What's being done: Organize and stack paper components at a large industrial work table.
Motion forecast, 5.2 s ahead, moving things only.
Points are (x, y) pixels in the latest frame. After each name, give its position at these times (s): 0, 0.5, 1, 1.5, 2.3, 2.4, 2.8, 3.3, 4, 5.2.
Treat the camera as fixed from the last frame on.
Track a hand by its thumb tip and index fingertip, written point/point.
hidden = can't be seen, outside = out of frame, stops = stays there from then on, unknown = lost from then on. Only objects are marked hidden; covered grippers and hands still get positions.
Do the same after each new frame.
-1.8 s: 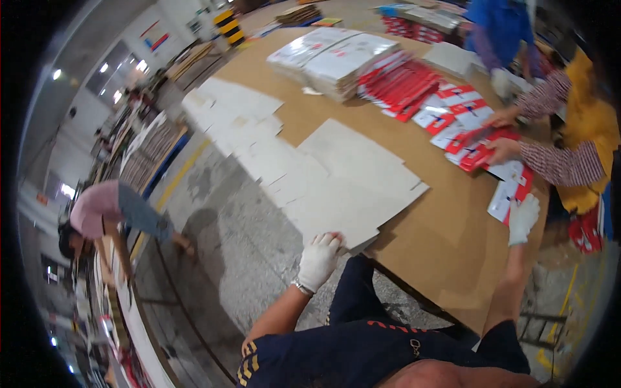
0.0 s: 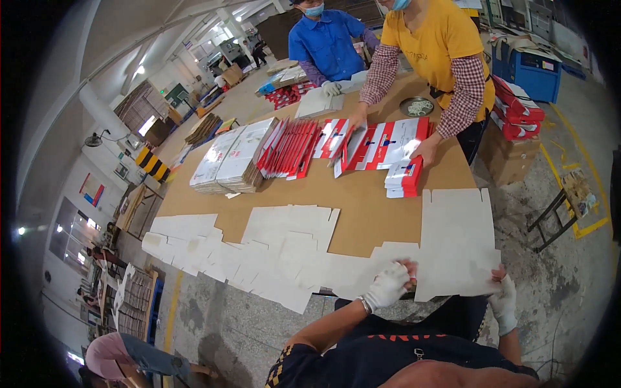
red and white carton blank: (451, 250) (461, 245) (450, 228) (442, 233) (445, 241) (444, 241) (447, 237) (447, 232) (448, 234) (349, 138)
left hand: (407, 283)/(410, 270) (443, 281)/(445, 254) (449, 304)/(455, 273) (378, 290)/(383, 279) (352, 289)/(354, 257) (354, 277)/(340, 250) (378, 255)/(366, 238) (402, 279)/(406, 250) (409, 273)/(407, 243) (320, 315)/(305, 295)
right hand: (488, 288)/(498, 268) (485, 281)/(492, 275) (471, 272)/(470, 255) (482, 262)/(476, 246) (433, 290)/(429, 265) (432, 290)/(429, 266) (440, 285)/(429, 266) (439, 276)/(424, 265) (439, 289)/(428, 272) (360, 151)/(364, 147)

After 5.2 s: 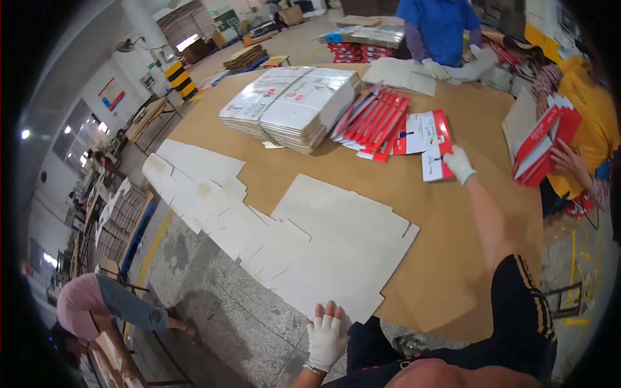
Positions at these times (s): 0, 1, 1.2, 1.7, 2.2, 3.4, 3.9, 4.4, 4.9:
red and white carton blank: (429, 141) (409, 145) stops
red and white carton blank: (330, 247) (459, 307) (485, 309) (493, 303) (507, 316) (498, 276) (492, 284) (491, 290) (495, 288)
left hand: (340, 336)/(332, 312) (385, 326)/(396, 306) (412, 323)/(421, 311) (450, 332)/(455, 323) (469, 344)/(488, 313) (424, 299)/(427, 286) (378, 311)/(390, 294) (409, 286)/(400, 274) (435, 324)/(450, 298)
right hand: (432, 159)/(436, 155) (496, 336)/(491, 335) (509, 342)/(508, 338) (499, 336)/(519, 318) (471, 340)/(469, 335) (493, 323)/(502, 305) (456, 335)/(465, 314) (460, 335)/(464, 316) (472, 326)/(465, 311)

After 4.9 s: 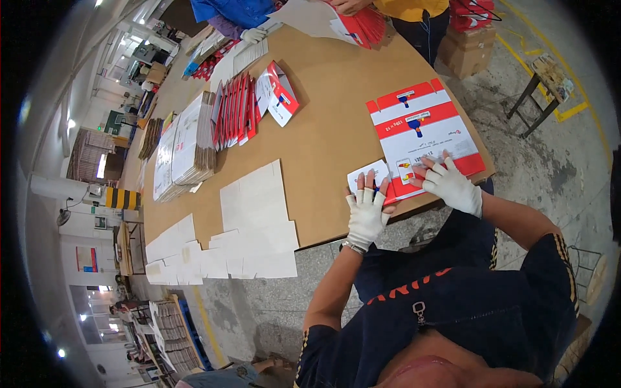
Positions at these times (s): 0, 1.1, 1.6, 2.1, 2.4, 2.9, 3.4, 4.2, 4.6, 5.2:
red and white carton blank: (423, 141) (428, 149) (347, 74) (297, 92) stops
red and white carton blank: (256, 213) (256, 213) (256, 213) (249, 231) (249, 218) (376, 180) (426, 156) (466, 152) (405, 146) (412, 143)
left hand: (395, 208)/(385, 178) (398, 172)/(379, 155) (330, 255)/(290, 241) (274, 277)/(263, 266) (287, 258)/(257, 266) (334, 238)/(324, 223) (377, 197)/(369, 188) (454, 209)/(449, 176) (436, 218)/(426, 181) (365, 225)/(367, 216)
right hand: (434, 188)/(413, 180) (448, 220)/(447, 208) (390, 78)/(386, 72) (278, 188)/(269, 176) (260, 240)/(252, 239) (440, 204)/(432, 204) (480, 187)/(481, 175) (459, 194)/(453, 195) (458, 164)/(446, 143) (470, 158)/(452, 144)

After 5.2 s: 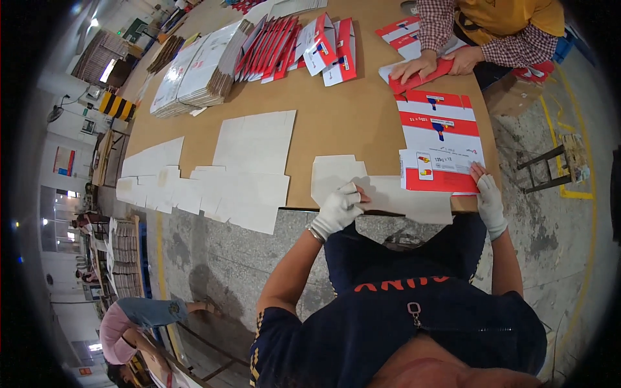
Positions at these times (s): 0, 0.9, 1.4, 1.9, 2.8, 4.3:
red and white carton blank: (437, 150) (439, 155) (439, 154) (437, 151) (439, 150) (424, 116)
left hand: (362, 208)/(367, 201) (337, 213)/(327, 181) (353, 179)/(340, 163) (389, 202)/(395, 174) (397, 192)/(393, 164) (386, 202)/(374, 175)
right hand: (481, 188)/(472, 168) (421, 216)/(416, 185) (428, 208)/(416, 189) (430, 199)/(411, 187) (428, 202)/(414, 188) (469, 161)/(468, 155)

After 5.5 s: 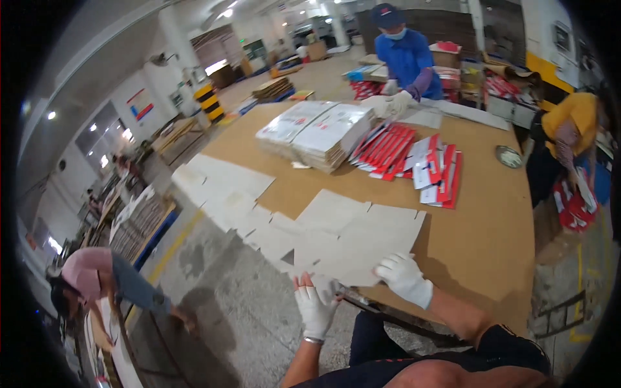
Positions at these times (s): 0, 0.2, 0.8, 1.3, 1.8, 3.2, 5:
red and white carton blank: (354, 242) (416, 270) (475, 301) (483, 289) (525, 301) (479, 279) (481, 286)
left hand: (341, 295)/(321, 275) (351, 302)/(348, 283) (421, 309)/(426, 298) (452, 318)/(459, 301) (467, 346)/(483, 317) (429, 317)/(432, 281) (432, 315)/(441, 291)
right hand: (383, 278)/(377, 273) (442, 309)/(438, 306) (493, 349)/(499, 340) (504, 336)/(524, 330) (494, 336)/(491, 335) (450, 331)/(454, 306) (460, 328)/(456, 313)

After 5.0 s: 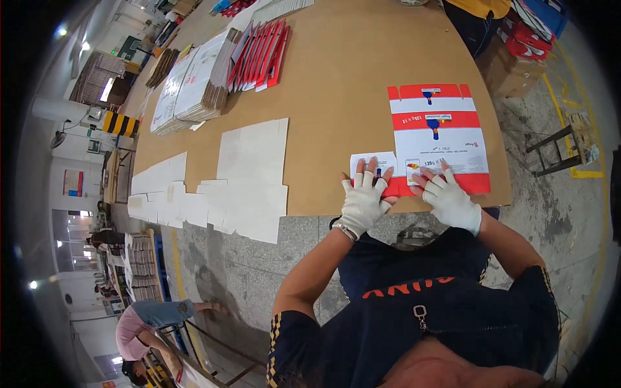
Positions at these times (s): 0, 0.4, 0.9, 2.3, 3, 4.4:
red and white carton blank: (435, 145) (431, 144) (404, 107) hidden hidden hidden
red and white carton blank: (252, 173) (252, 173) (252, 173) (412, 167) (435, 154) (452, 138)
left hand: (392, 200)/(389, 170) (392, 156)/(374, 135) (356, 211)/(335, 185) (341, 207)/(342, 200) (413, 185)/(408, 176) (385, 204)/(376, 205)
right hand: (432, 203)/(417, 188) (428, 209)/(421, 196) (445, 166)/(448, 152) (465, 212)/(462, 206) (478, 186)/(494, 172) (496, 174)/(489, 153)

